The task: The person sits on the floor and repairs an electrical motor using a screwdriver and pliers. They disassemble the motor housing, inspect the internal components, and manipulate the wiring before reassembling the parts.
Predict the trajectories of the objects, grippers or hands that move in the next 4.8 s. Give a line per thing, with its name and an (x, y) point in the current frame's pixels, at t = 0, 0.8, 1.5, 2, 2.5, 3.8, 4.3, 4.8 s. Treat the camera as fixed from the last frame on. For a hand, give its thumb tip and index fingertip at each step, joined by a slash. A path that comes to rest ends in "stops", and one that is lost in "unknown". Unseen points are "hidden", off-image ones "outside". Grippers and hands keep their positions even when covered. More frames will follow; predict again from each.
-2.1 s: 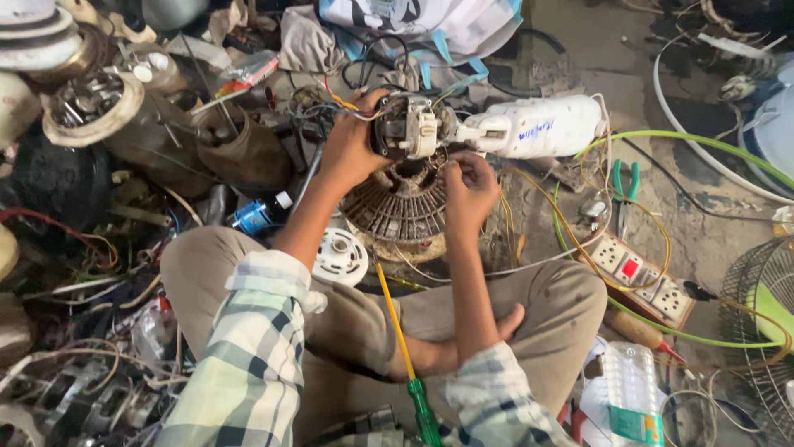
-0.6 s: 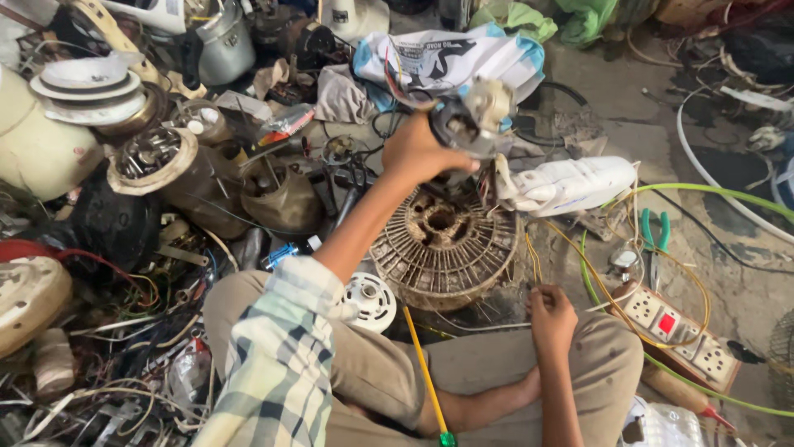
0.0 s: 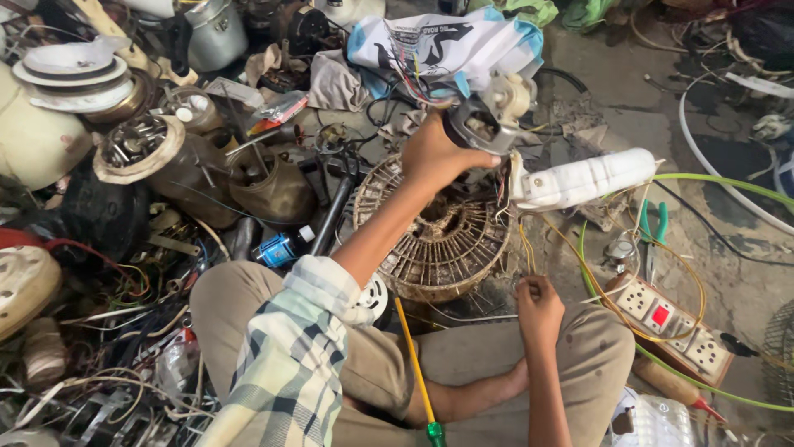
metal motor end cover with white gearbox: (493, 114) (474, 167) (471, 171) (472, 170) (473, 169) (480, 167) (470, 164) (482, 152)
dark motor stator with windings and lead wires: (457, 128) (445, 180) (445, 183) (448, 181) (448, 181) (462, 179) (460, 182) (467, 178)
white fan stand with attached motor housing: (577, 180) (588, 185) (578, 183) (560, 174) stops
left hand: (493, 163)/(462, 120) (477, 206)/(449, 150) (478, 209)/(447, 154) (478, 207)/(448, 148) (479, 210)/(442, 133) (480, 210)/(463, 142) stops
right hand: (525, 283)/(525, 281) (527, 284)/(525, 282) (471, 150)/(482, 133) (472, 145)/(482, 130) (484, 139)/(480, 133) (481, 141)/(467, 136) (479, 138)/(467, 137) (486, 123)/(477, 121)

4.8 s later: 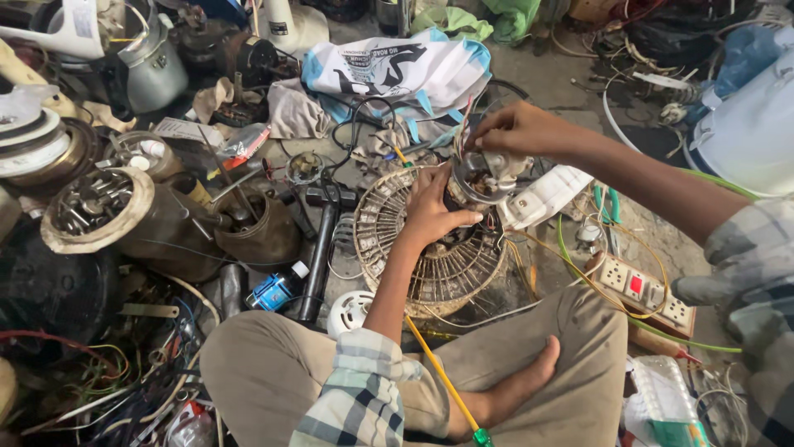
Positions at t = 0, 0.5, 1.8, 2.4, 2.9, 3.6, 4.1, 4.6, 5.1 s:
metal motor end cover with white gearbox: (491, 171) (625, 81) (500, 299) stops
dark motor stator with windings and lead wires: (462, 195) (459, 196) (476, 189) (477, 184) (472, 194) (471, 201) (475, 203) (481, 201) (350, 236)
motor rotor with shaft: hidden (465, 186) (482, 181) (485, 178) (479, 190) (481, 193) (562, 106) (603, 337) (571, 331)
left hand: (479, 222)/(456, 160) (472, 222)/(450, 159) (489, 220)/(457, 158) (469, 230)/(449, 170) (478, 231)/(454, 168) (482, 230)/(443, 178) (484, 233)/(449, 179) (483, 231)/(469, 176) (306, 239)/(338, 201)
right hand: (483, 144)/(470, 143) (569, 189)/(555, 161) (486, 224)/(479, 160) (481, 219)/(485, 156) (479, 229)/(476, 166) (488, 171)/(504, 177) (537, 154)/(540, 168) (630, 355)/(622, 366) (617, 349)/(602, 357)

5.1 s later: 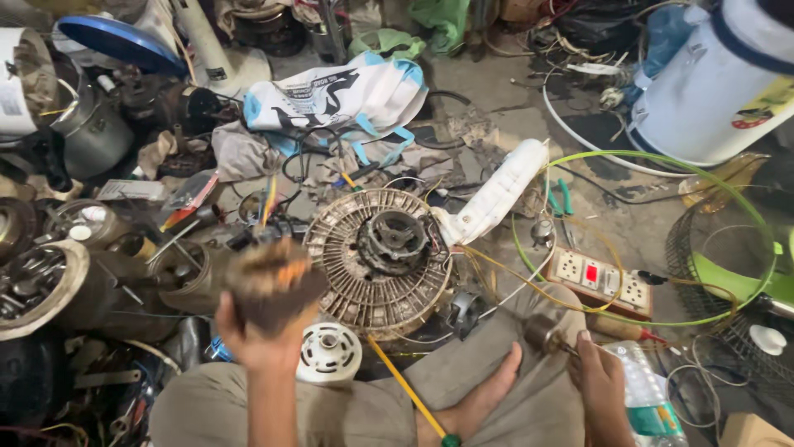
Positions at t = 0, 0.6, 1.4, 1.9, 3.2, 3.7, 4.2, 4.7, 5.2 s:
dark motor stator with windings and lead wires: (273, 288) (272, 361) (275, 366) (272, 354) (286, 362) (292, 360) (316, 295) (363, 232) (372, 243)
motor rotor with shaft: (541, 332) (489, 285) (469, 281) stops
white fan stand with attached motor housing: (496, 195) (496, 195) (499, 149) (484, 150) stops
left hand: (222, 302)/(256, 254) (252, 367)/(248, 330) (248, 374)/(249, 333) (253, 362)/(244, 325) (314, 376)/(246, 343) (319, 373)/(253, 339) (344, 317)/(291, 266) (382, 260)/(349, 203) (379, 274)/(365, 215)
right hand: (585, 344)/(573, 354) (495, 291)/(497, 291) (457, 166)/(453, 146) (443, 276)/(449, 268) (417, 395)/(414, 389) (413, 394)/(411, 388) (414, 391)/(412, 384) (413, 386)/(414, 382) (416, 384)/(416, 380)

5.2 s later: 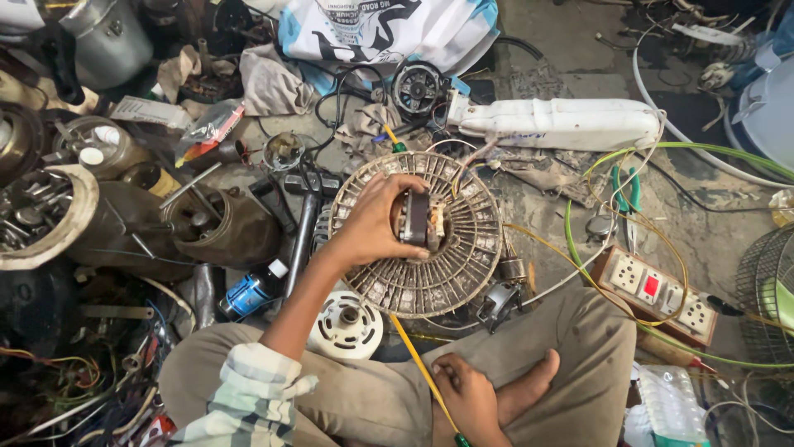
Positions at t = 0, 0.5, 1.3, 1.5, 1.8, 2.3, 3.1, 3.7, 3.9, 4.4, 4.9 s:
left hand: (424, 257)/(419, 189) (417, 261)/(421, 169) (330, 283)/(327, 271) (339, 282)/(335, 275) (338, 280)/(333, 271) (331, 293)/(337, 266) (337, 275)/(346, 271) (345, 281)/(347, 279) (347, 279)/(351, 281) (354, 288)/(356, 289) (347, 283)/(351, 282)
right hand: (439, 371)/(439, 366) (439, 372)/(439, 367) (440, 371)/(440, 366) (439, 372)/(439, 367) (438, 369)/(441, 355) (454, 368)/(489, 330) (542, 346)/(557, 321) (534, 348)/(542, 327) (533, 352)/(539, 332) (471, 359)/(475, 347) (460, 302)/(466, 290)

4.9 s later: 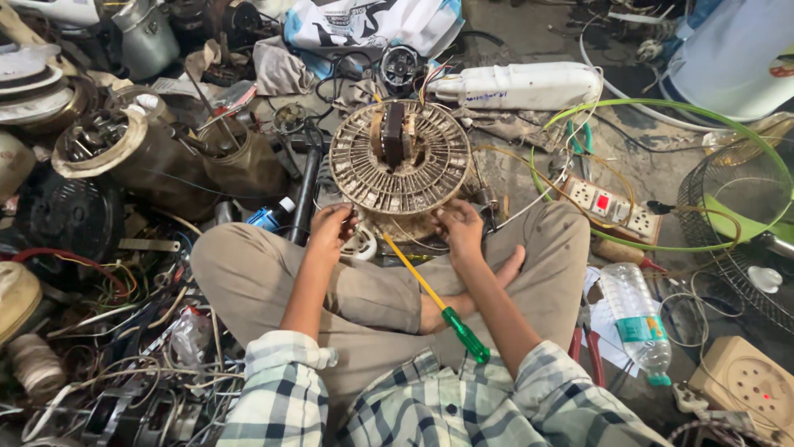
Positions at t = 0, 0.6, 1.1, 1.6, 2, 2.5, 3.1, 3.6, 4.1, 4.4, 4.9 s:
left hand: (348, 208)/(351, 208) (345, 203)/(345, 203) (377, 219)/(370, 217) (396, 253)/(387, 249) (387, 248)/(387, 239) (401, 240)/(393, 233) (414, 258)/(407, 247) (405, 246)/(400, 237) (419, 266)/(416, 251) (414, 263)/(415, 249) (407, 260)/(408, 249)
right hand: (441, 210)/(445, 203) (436, 246)/(434, 233) (431, 250)/(428, 245) (420, 253)/(423, 254) (423, 256)/(422, 251) (452, 231)/(444, 246) (417, 220)/(412, 229) (430, 231)/(430, 213) (425, 260)/(421, 250) (420, 260)/(416, 249) (420, 259)/(415, 247)

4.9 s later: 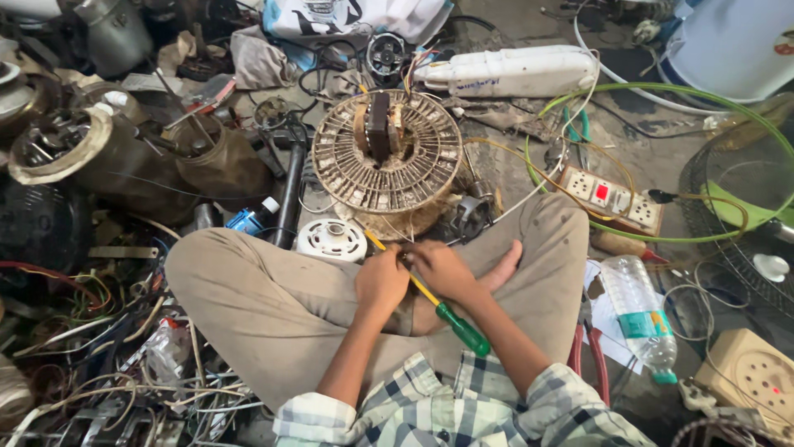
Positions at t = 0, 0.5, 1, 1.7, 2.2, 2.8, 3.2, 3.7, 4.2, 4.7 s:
metal motor end cover with white gearbox: (471, 216) (471, 216) (471, 216) (471, 216) (471, 216) (474, 207) (467, 209) (478, 193) (477, 174) (471, 167)
screwdriver with green handle and yellow shaft: (431, 297) (431, 297) (431, 297) (431, 297) (431, 297) (431, 297) (434, 291) (405, 274) (361, 249) (328, 233)
left hand: (398, 262)/(399, 250) (397, 245)/(390, 233) (394, 245)/(389, 233) (396, 239)/(386, 226) (391, 236)/(363, 207) (399, 238)/(370, 211) (425, 285)/(433, 276) (415, 273)/(416, 271) (360, 244)/(363, 249) (324, 219)/(330, 207)
right hand: (412, 261)/(406, 248) (432, 231)/(433, 226) (490, 215)/(485, 212) (456, 220)/(447, 209) (468, 217)/(487, 193) (467, 218)/(500, 192) (455, 221)/(481, 195) (501, 197)/(511, 183) (484, 188)/(492, 180) (476, 187)/(478, 179)

